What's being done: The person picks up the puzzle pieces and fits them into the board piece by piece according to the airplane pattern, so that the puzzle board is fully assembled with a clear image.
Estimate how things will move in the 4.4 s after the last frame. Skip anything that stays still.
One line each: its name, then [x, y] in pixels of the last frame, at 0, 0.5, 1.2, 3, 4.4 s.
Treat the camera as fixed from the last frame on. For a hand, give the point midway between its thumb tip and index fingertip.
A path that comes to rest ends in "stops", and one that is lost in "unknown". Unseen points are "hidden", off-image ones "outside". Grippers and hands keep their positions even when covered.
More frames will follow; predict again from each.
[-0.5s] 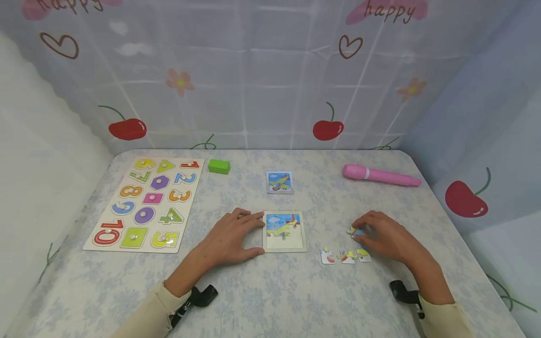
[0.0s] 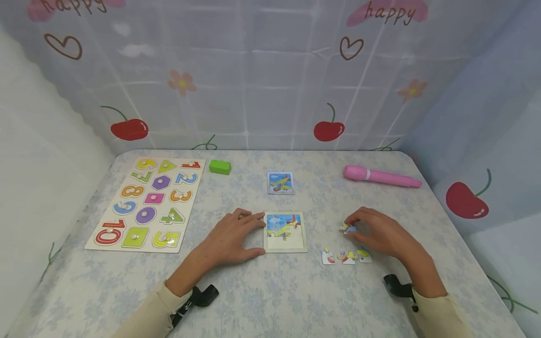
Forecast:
blue and yellow puzzle piece: [347, 228] [332, 225] [310, 226] [296, 230] [296, 231]
right hand: [350, 231] [335, 229] [313, 229] [296, 235] [328, 254]

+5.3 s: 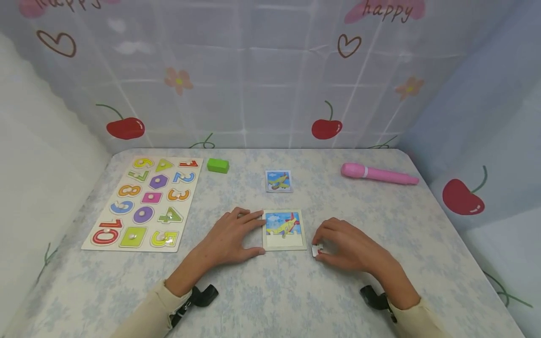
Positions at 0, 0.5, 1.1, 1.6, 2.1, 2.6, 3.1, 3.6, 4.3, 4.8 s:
white puzzle piece with red airplane nose: [318, 250] [294, 241] [276, 239] stops
right hand: [318, 254] [295, 244] [277, 241] [274, 243] [280, 240] [308, 235] [330, 238] [342, 252] [348, 258] [341, 254]

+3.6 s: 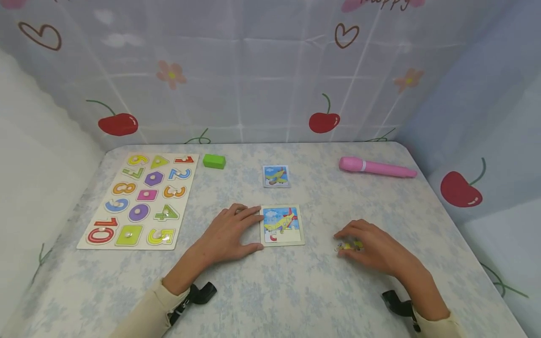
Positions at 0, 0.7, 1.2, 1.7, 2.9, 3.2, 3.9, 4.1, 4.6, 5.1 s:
red, yellow and white puzzle piece: [347, 247] [346, 249] [339, 246] [317, 238] [284, 234] stops
right hand: [340, 247] [346, 253] [339, 249] [319, 241] [285, 238] [284, 239] [283, 239] [283, 240] [303, 231] [331, 228]

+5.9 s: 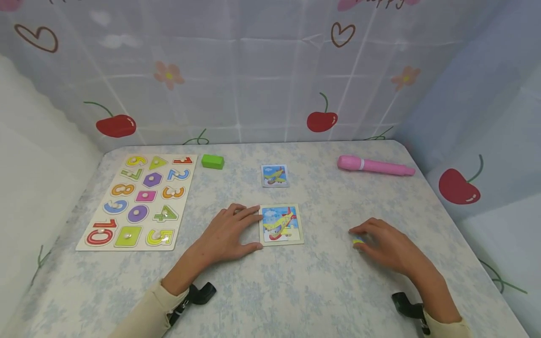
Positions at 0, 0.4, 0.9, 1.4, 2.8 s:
white puzzle piece with yellow wing tip: [358, 244] [360, 246] [360, 246] [336, 237] [294, 234]
right hand: [356, 240] [359, 248] [358, 248] [336, 240] [294, 237]

